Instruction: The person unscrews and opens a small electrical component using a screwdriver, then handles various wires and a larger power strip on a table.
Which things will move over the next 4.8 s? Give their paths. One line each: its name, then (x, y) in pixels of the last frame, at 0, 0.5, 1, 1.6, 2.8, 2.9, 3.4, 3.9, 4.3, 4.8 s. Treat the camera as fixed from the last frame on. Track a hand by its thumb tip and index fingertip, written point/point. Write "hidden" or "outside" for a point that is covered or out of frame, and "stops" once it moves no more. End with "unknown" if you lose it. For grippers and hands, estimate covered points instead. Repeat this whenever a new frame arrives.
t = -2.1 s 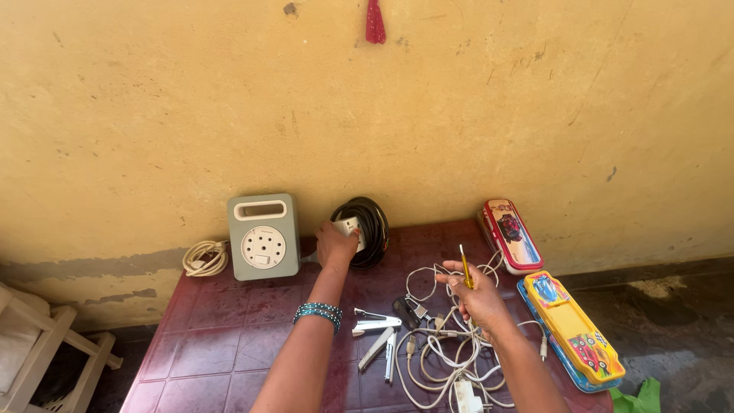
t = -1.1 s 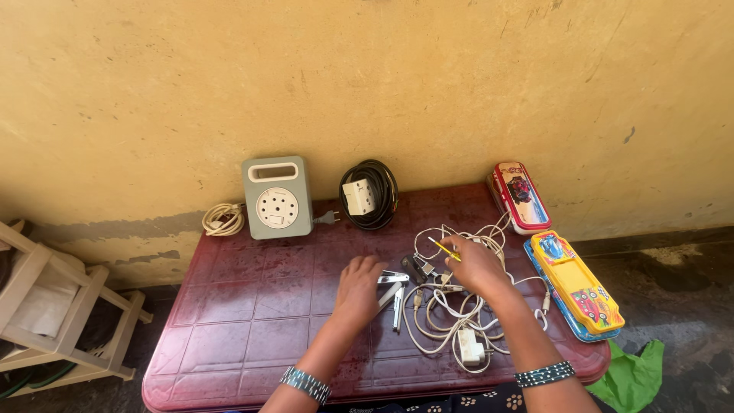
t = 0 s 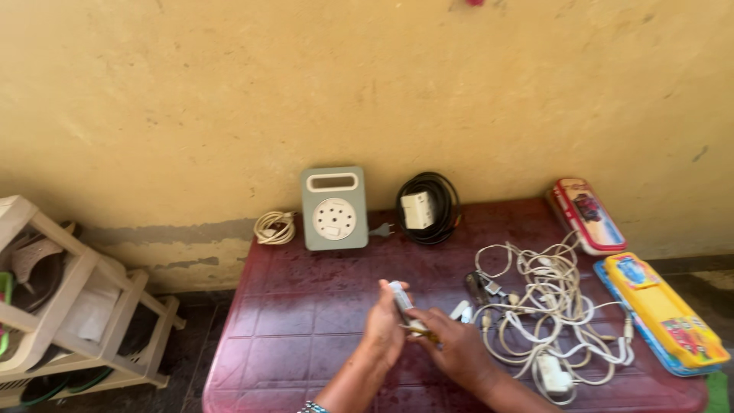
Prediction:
yellow screwdriver: (421, 333) (445, 314) (503, 245) (456, 285) (457, 289) (449, 296) (443, 287) (438, 289) (448, 287) (437, 321)
white and metal stapler: (404, 305) (420, 295) (450, 310) (404, 275) (424, 280) (420, 284) (415, 278) (423, 268) (421, 267) (399, 273)
left hand: (380, 283)/(405, 288) (417, 286)/(424, 274) (450, 296)/(467, 299) (391, 247)/(410, 249) (425, 260)/(436, 265) (423, 259)/(436, 269) (416, 259)/(428, 273) (419, 257)/(431, 276) (417, 250)/(428, 269) (392, 245)/(408, 259)
right hand: (412, 340)/(408, 307) (425, 318)/(425, 297) (489, 255)/(479, 266) (464, 298)/(457, 269) (460, 298)/(456, 277) (453, 291)/(437, 286) (448, 301)/(448, 281) (452, 294)/(434, 310) (449, 298)/(452, 282) (446, 334)/(441, 320)

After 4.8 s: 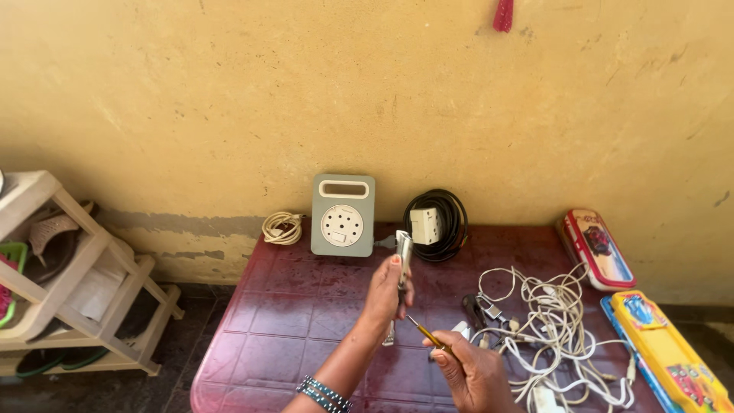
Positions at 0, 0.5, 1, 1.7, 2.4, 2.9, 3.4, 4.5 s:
yellow screwdriver: (431, 337) (466, 294) (462, 292) (471, 306) (551, 283) (526, 283) (491, 291) (466, 283)
white and metal stapler: (399, 285) (423, 302) (427, 295) (443, 288) (569, 294) (535, 274) (497, 287) (442, 300)
left hand: (395, 256)/(409, 272) (423, 276)/(436, 294) (427, 276)/(436, 297) (439, 256)/(463, 262) (553, 258)/(584, 273) (517, 231)/(537, 260) (476, 258)/(496, 273) (429, 239)/(446, 259)
right hand: (438, 352)/(435, 337) (473, 314)/(468, 286) (469, 314)/(465, 289) (484, 304)/(457, 303) (572, 303)/(538, 298) (534, 304)/(518, 293) (504, 313)/(495, 295) (464, 294)/(472, 285)

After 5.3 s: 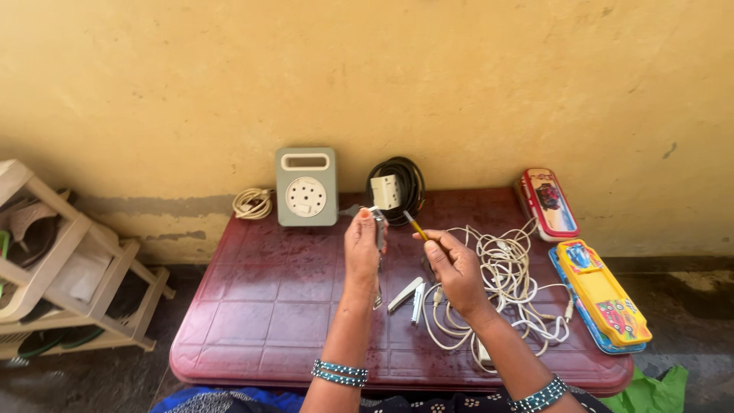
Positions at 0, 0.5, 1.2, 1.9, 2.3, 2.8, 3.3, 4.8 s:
yellow screwdriver: (421, 232) (406, 241) (403, 247) (402, 247) (405, 245) (394, 259) (422, 245) (441, 231)
white and metal stapler: (377, 250) (379, 247) (395, 242) (398, 240) (397, 233) (391, 232) (413, 224) (383, 223)
left hand: (366, 210)/(384, 221) (367, 209)/(384, 222) (377, 212)/(397, 230) (385, 207)/(401, 229) (381, 198)/(399, 222) (348, 195)/(378, 214) (396, 215)/(419, 219) (340, 206)/(368, 210)
right hand: (429, 242)/(414, 237) (418, 259)/(410, 235) (408, 259)/(404, 275) (407, 261)/(403, 281) (408, 256)/(406, 249) (401, 265)/(411, 266) (426, 258)/(419, 249) (428, 243)/(429, 236)

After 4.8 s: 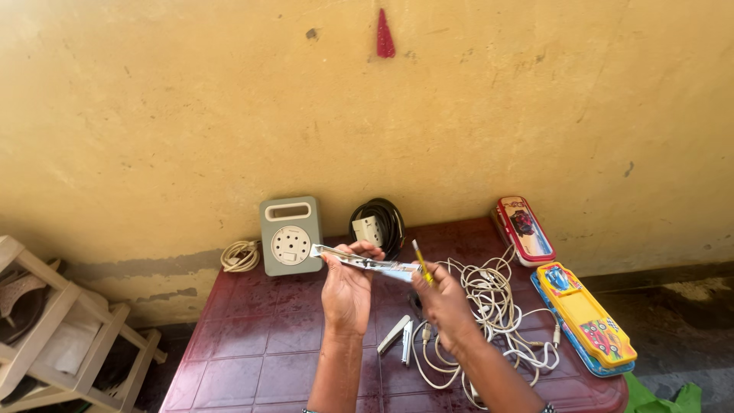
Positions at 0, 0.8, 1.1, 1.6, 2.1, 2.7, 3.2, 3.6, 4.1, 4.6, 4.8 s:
yellow screwdriver: (423, 265) (458, 237) (438, 253) (391, 274) (394, 273) (412, 289) (401, 293) (391, 287) (377, 305) (397, 276) (408, 283)
white and metal stapler: (366, 263) (436, 303) (393, 299) (367, 295) (373, 294) (369, 297) (374, 296) (372, 297) (364, 305) (381, 292) (377, 286)
left hand: (323, 251)/(349, 253) (415, 285)/(442, 287) (383, 269)/(406, 275) (354, 267)/(372, 271) (367, 266)/(384, 270) (367, 267)/(379, 277) (362, 270)/(373, 273) (368, 269)/(376, 275) (350, 264)/(362, 274) (369, 271)/(385, 275) (379, 273)/(387, 282)
right hand: (411, 278)/(413, 271) (461, 251)/(450, 243) (429, 256)/(433, 237) (404, 296)/(395, 275) (408, 294)/(401, 276) (405, 295)/(405, 282) (404, 284)/(390, 286) (393, 294)/(379, 299) (379, 314)/(372, 315) (404, 288)/(389, 292) (415, 281)/(395, 282)

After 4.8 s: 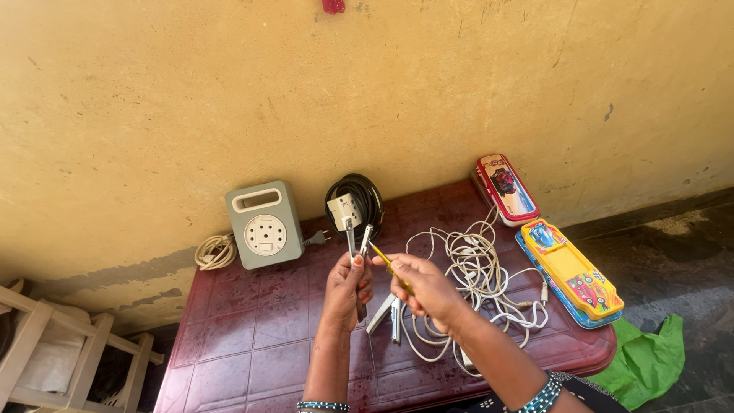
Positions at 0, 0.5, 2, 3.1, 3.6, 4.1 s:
yellow screwdriver: (389, 264) (387, 263) (367, 276) (357, 280) (361, 281) (365, 275)
white and metal stapler: (358, 270) (356, 279) (346, 281) (347, 285) (348, 281) (362, 283)
left hand: (359, 256)/(368, 264) (363, 267)/(368, 272) (327, 249)/(334, 251) (329, 252)/(347, 255) (316, 250)/(345, 255) (341, 252)/(361, 255)
right hand: (396, 261)/(375, 264) (398, 266)/(386, 263) (381, 274)/(369, 292) (372, 296)/(360, 279) (366, 286)/(358, 280) (377, 291)/(371, 273)

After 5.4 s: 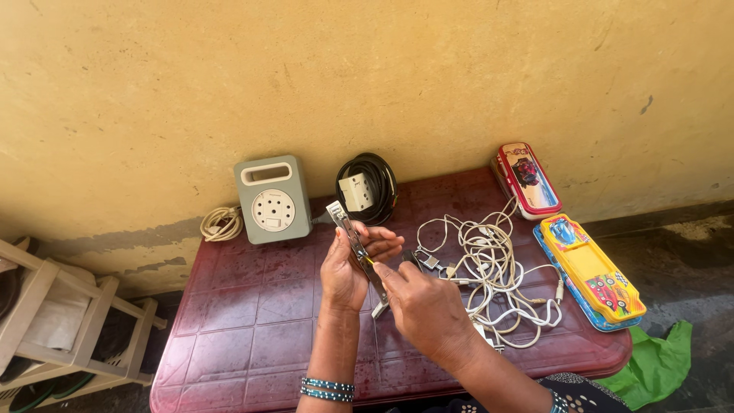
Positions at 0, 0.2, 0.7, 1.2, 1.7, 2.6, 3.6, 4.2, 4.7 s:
yellow screwdriver: (374, 264) (373, 262) (373, 289) (370, 278) (401, 249) (378, 263) (427, 230) (374, 268) (371, 260)
white and metal stapler: (359, 254) (362, 250) (329, 260) (346, 265) (374, 266) (357, 241) (391, 245) (339, 236) (353, 239)
left hand: (336, 226)/(363, 232) (341, 225)/(368, 234) (284, 226)/(313, 235) (330, 237)/(335, 238) (359, 233)/(370, 238) (339, 227)/(361, 230) (386, 236)/(403, 246) (328, 225)/(349, 233) (344, 230)/(360, 241)
right hand: (384, 286)/(378, 264) (385, 286)/(381, 263) (388, 306)/(380, 293) (378, 293)/(366, 273) (399, 256)/(393, 238) (384, 276)/(379, 256) (423, 238)/(420, 223) (381, 278)/(373, 261) (383, 277)/(374, 255)

